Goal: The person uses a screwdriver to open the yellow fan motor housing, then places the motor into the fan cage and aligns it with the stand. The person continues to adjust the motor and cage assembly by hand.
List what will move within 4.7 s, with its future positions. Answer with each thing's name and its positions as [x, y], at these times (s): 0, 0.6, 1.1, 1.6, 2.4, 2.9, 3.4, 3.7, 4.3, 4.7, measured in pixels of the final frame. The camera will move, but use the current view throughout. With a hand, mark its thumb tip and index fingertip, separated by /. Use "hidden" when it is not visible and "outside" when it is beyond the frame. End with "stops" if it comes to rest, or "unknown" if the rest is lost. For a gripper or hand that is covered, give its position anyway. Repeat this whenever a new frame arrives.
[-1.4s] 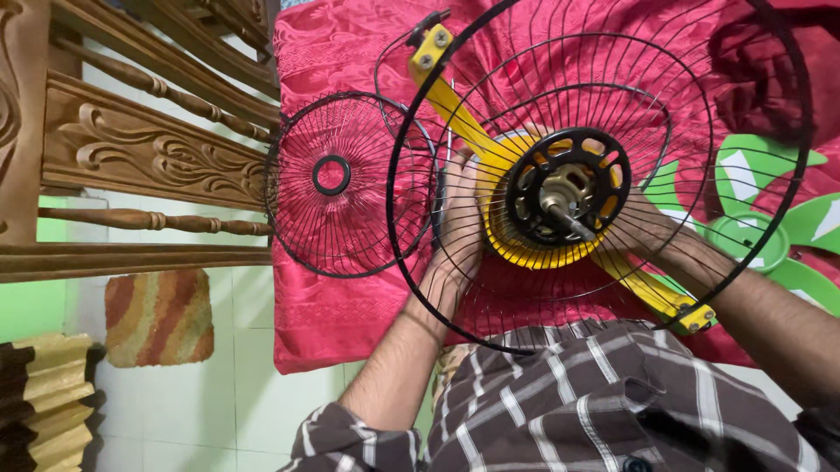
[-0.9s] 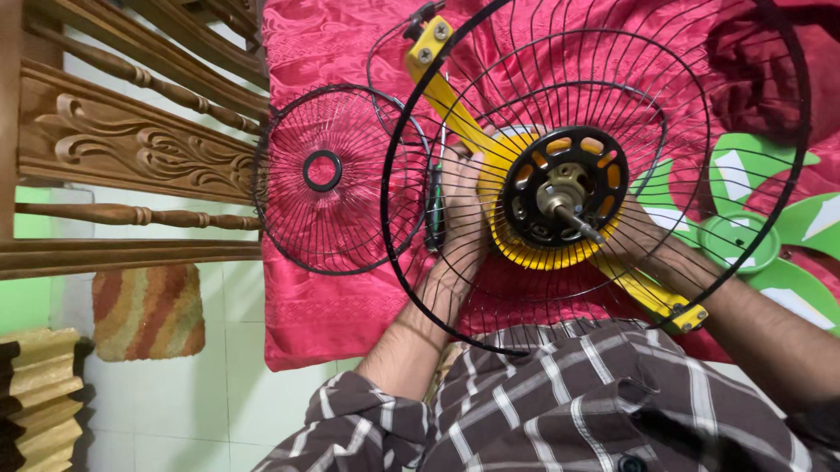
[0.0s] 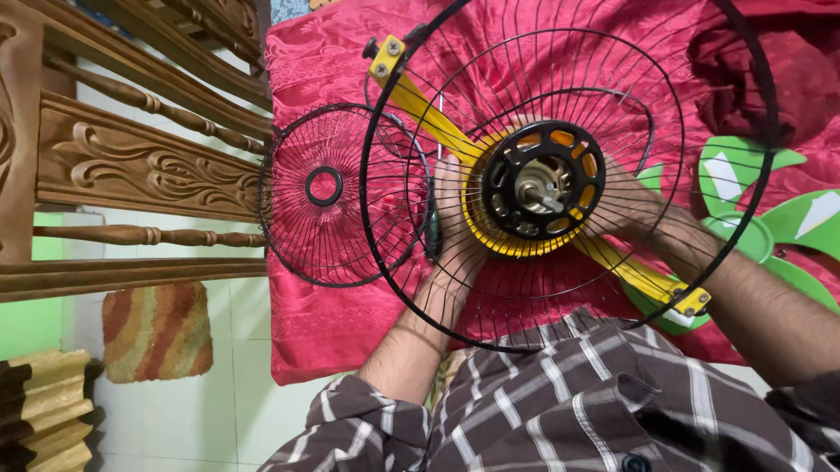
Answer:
left hand: [450, 158]/[471, 155] [442, 166]/[471, 154] [444, 169]/[480, 147] [456, 185]/[468, 150] [445, 174]/[466, 144] [458, 157]/[456, 136] [461, 183]/[462, 149] [481, 190]/[480, 141] [476, 190]/[462, 139] [474, 201]/[456, 147]
right hand: [555, 204]/[539, 186] [579, 206]/[569, 208] [555, 203]/[540, 190] [561, 177]/[535, 156] [579, 203]/[563, 187] [593, 218]/[585, 195] [592, 221]/[586, 191] [595, 218]/[588, 182] [563, 191]/[559, 143] [531, 202]/[526, 124]

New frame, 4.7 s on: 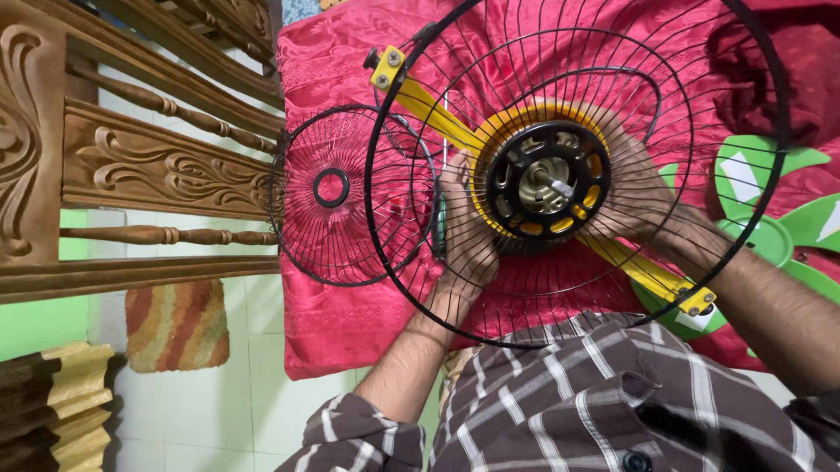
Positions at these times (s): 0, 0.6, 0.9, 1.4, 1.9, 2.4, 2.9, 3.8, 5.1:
left hand: [486, 203]/[468, 148] [502, 220]/[459, 185] [521, 235]/[455, 166] [515, 216]/[491, 159] [459, 187]/[513, 162] [543, 211]/[512, 183] [530, 223]/[485, 189] [531, 214]/[499, 179] [526, 211]/[498, 153]
right hand: [545, 204]/[540, 125] [559, 190]/[551, 127] [567, 195]/[553, 139] [605, 202]/[585, 164] [631, 228]/[607, 202] [637, 233]/[613, 214] [620, 214]/[590, 203] [626, 231]/[604, 209] unknown

